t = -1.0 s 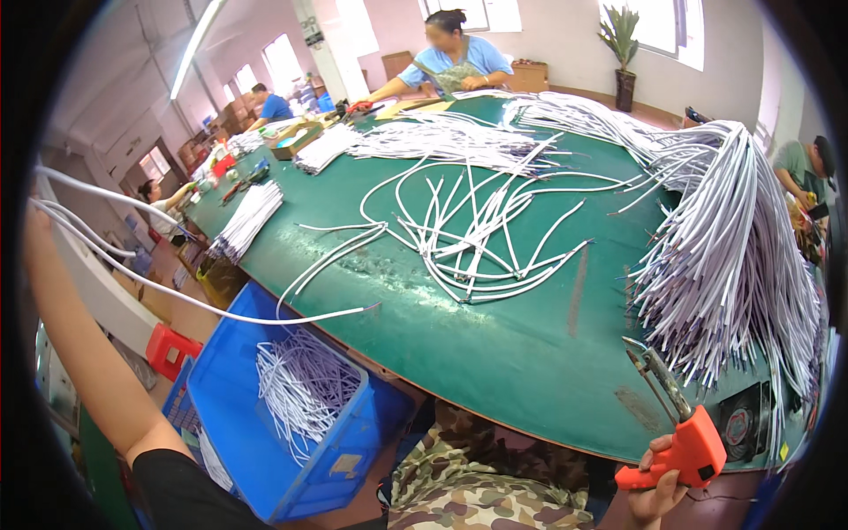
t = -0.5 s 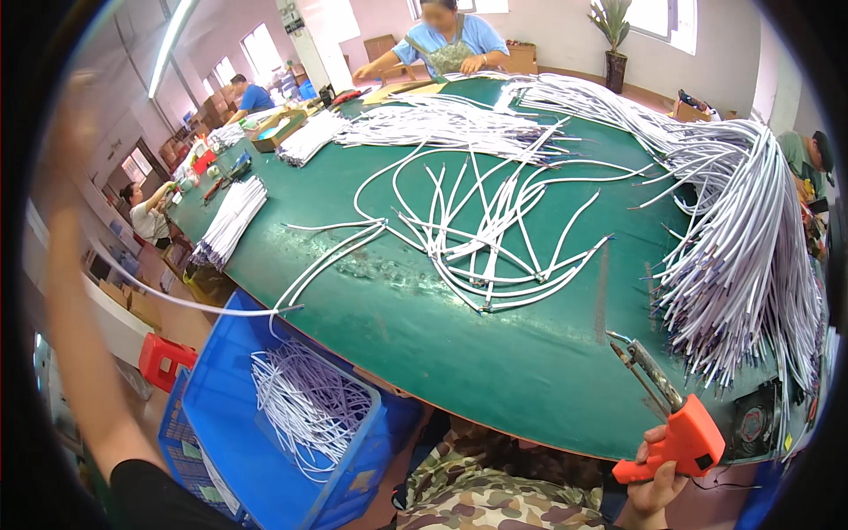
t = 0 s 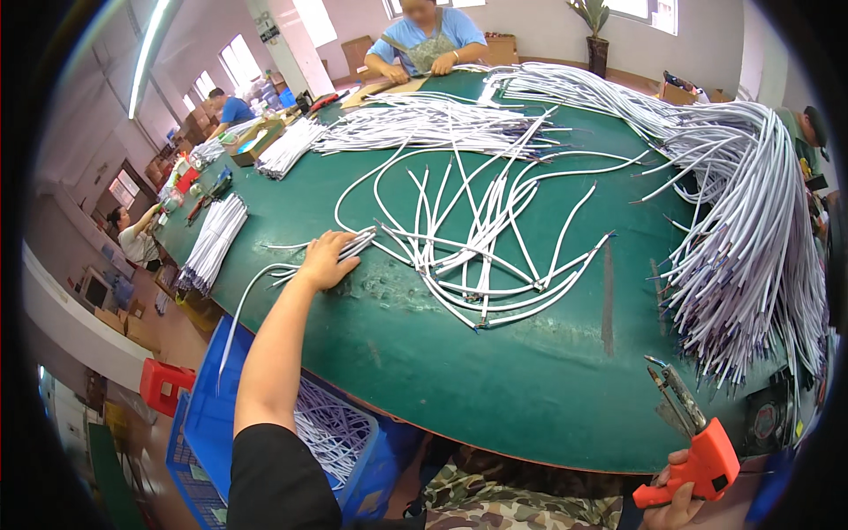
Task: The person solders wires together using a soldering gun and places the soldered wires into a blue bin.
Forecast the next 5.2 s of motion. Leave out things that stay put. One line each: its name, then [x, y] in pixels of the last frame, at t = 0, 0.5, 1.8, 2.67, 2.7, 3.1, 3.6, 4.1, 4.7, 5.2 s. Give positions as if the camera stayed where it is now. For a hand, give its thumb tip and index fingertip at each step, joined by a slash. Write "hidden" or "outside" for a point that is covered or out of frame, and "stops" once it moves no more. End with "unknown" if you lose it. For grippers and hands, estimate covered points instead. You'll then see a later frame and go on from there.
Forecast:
orange soldering gun: [706, 457] [694, 452] [642, 408] [621, 417] [621, 416] [631, 412] [639, 437] [654, 460] [662, 504] [660, 510]
small bunch of white wires: [285, 270] [279, 292] [276, 308] stops
long white wire: hidden hidden [606, 300] [587, 304] [588, 303] [594, 306] [592, 320] [593, 327] [598, 329] [601, 327]
short white wire: hidden hidden [620, 344] [625, 367] [627, 366] [626, 365] [620, 374] stops
white wire with stripped ends: hidden hidden [484, 440] [459, 456] [459, 456] hidden hidden hidden hidden hidden
left hand: [353, 260]/[352, 235] [293, 274]/[287, 269] [574, 456]/[574, 448] [566, 447]/[561, 446] [566, 448]/[561, 448] [563, 453]/[566, 449] [552, 461]/[569, 451] [557, 459]/[575, 453] [565, 462]/[588, 453] [577, 455]/[593, 448]
right hand: [685, 484]/[698, 450] [679, 482]/[687, 444] [642, 440]/[628, 404] [613, 451]/[598, 416] [614, 451]/[599, 416] [626, 445]/[611, 412] [629, 470]/[618, 436] [642, 493]/[632, 456] outside/[644, 498] outside/[643, 506]

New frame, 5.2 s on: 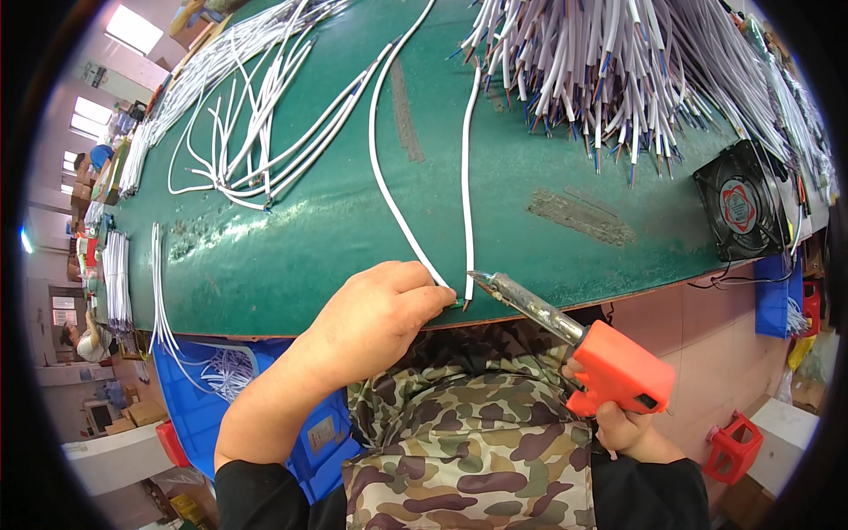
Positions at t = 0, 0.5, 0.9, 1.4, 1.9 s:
orange soldering gun: [615, 366] [604, 319] [515, 268] stops
short white wire: [466, 185] [466, 185] [464, 182] [449, 182] [445, 181]
left hand: [433, 311]/[450, 295] [431, 324]/[447, 309] [434, 323]/[447, 309] [441, 330]/[451, 312] [442, 331]/[454, 310]
right hand: [599, 420]/[586, 361] [598, 377]/[567, 311] [523, 324]/[485, 273] [507, 329]/[485, 279] [506, 326]/[483, 285]

